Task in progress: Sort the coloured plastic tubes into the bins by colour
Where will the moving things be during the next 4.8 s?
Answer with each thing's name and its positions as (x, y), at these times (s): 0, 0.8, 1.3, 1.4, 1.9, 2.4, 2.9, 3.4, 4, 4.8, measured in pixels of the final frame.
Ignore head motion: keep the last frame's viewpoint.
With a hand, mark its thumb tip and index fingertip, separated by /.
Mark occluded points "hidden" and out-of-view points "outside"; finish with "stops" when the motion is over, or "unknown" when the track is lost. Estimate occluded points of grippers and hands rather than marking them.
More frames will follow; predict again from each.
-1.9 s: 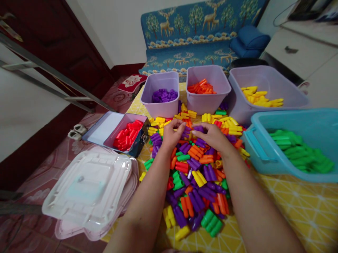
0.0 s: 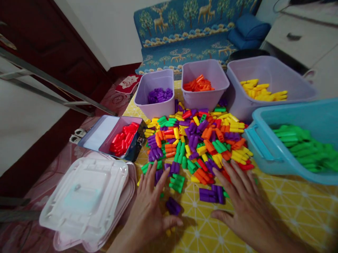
pile of mixed coloured tubes: (196, 144) (199, 136) (198, 141) (198, 142) (200, 136) (198, 142) (195, 145) (197, 149) stops
left hand: (181, 219)/(169, 170) (174, 135)/(174, 121) (165, 141)/(163, 130) (162, 138)/(160, 128) (165, 138)/(163, 131) (196, 143)/(187, 127) (184, 135)/(177, 118) (180, 133)/(182, 125) (178, 136)/(184, 128) (169, 110)/(167, 96)
right hand: (212, 203)/(215, 169) (184, 157)/(181, 146) (167, 177)/(164, 174) (152, 192)/(149, 188) (176, 150)/(175, 148) (206, 135)/(213, 125) (186, 133)/(187, 120) (189, 132)/(190, 116) (189, 133)/(184, 132) (188, 133)/(184, 130)

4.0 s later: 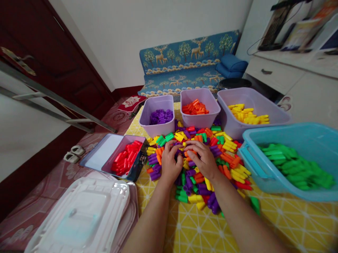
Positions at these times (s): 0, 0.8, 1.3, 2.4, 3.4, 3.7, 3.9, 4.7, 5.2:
left hand: (179, 154)/(184, 147) (171, 132)/(169, 120) (174, 145)/(178, 141) (172, 145)/(173, 141) (183, 146)/(181, 136) (185, 152)/(185, 136) (183, 155)/(187, 140) (183, 150)/(184, 148) (186, 151)/(189, 151)
right hand: (188, 152)/(184, 151) (188, 152)/(184, 149) (189, 151)/(184, 149) (245, 131)/(244, 132) (190, 153)/(194, 151) (193, 151)/(195, 137) (190, 154)/(192, 138) (197, 154)/(194, 147) (206, 144)/(203, 143)

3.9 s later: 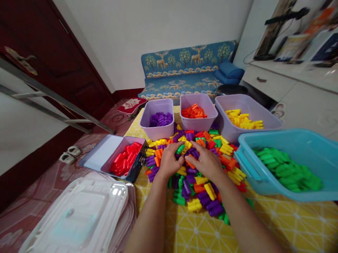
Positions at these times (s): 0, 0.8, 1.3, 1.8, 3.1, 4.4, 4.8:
left hand: (181, 157)/(186, 143) (181, 152)/(183, 150) (184, 153)/(187, 153) (188, 156)/(187, 147) (168, 134)/(170, 126) (184, 152)/(183, 146) (179, 148)/(181, 154)
right hand: (188, 156)/(191, 140) (195, 156)/(192, 149) (204, 147)/(201, 145) (193, 154)/(194, 146) (196, 147)/(194, 148) (194, 151)/(193, 148) (194, 149)/(189, 146)

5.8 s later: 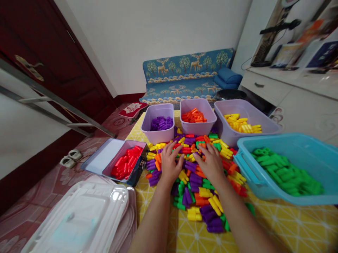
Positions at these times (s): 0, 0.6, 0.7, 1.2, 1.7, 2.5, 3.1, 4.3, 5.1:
orange tube piece: hidden (183, 151) (182, 151) (171, 146) hidden hidden hidden hidden hidden
green tube piece: hidden hidden hidden (195, 145) (195, 145) (195, 145) (275, 140) hidden hidden
left hand: (183, 155)/(184, 147) (184, 155)/(182, 147) (182, 154)/(179, 147) (172, 148)/(170, 142) (187, 161)/(184, 152) (188, 161)/(190, 154) (185, 157)/(186, 151) (189, 161)/(188, 147) (161, 129)/(156, 125)
right hand: (196, 153)/(198, 145) (188, 159)/(185, 147) (189, 158)/(186, 148) (189, 158)/(186, 151) (189, 159)/(187, 156) (189, 159)/(190, 148) (250, 145)/(285, 138) (191, 156)/(192, 147) (192, 158)/(190, 152)

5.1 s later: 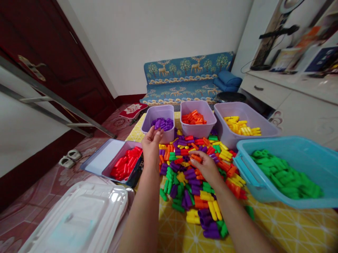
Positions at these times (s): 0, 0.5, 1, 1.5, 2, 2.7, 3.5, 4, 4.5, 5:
yellow tube piece: hidden hidden hidden hidden (193, 154) (187, 153) (187, 168) hidden hidden hidden
purple tube piece: hidden hidden hidden hidden hidden hidden hidden (190, 162) (174, 146) hidden
left hand: (161, 130)/(156, 126) (180, 159)/(179, 152) (174, 162)/(179, 151) (178, 159)/(179, 152) (180, 153)/(183, 151) (182, 155)/(183, 152) (172, 155)/(174, 151) (177, 158)/(180, 153) (177, 150)/(177, 146) (168, 131)/(152, 115)

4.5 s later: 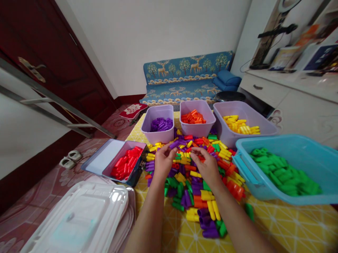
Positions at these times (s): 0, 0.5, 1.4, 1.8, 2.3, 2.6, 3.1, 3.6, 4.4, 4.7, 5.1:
yellow double-tube piece: hidden hidden hidden hidden hidden hidden hidden hidden (192, 156) (197, 159) (219, 125)
left hand: (177, 149)/(177, 145) (168, 130)/(152, 115) (179, 166)/(182, 159) (177, 160)/(179, 155) (179, 161)/(182, 153) (183, 164)/(184, 152) (183, 165)/(184, 154) (182, 167)/(184, 148) (186, 160)/(186, 151) (185, 172)/(185, 151) (179, 159)/(179, 151)
right hand: (192, 153)/(191, 150) (192, 154)/(191, 150) (192, 165)/(186, 158) (189, 161)/(188, 156) (203, 149)/(202, 142) (193, 160)/(192, 150) (187, 164)/(186, 154) (186, 166)/(187, 152) (191, 158)/(189, 151) (196, 159)/(193, 154) (220, 142)/(228, 128)

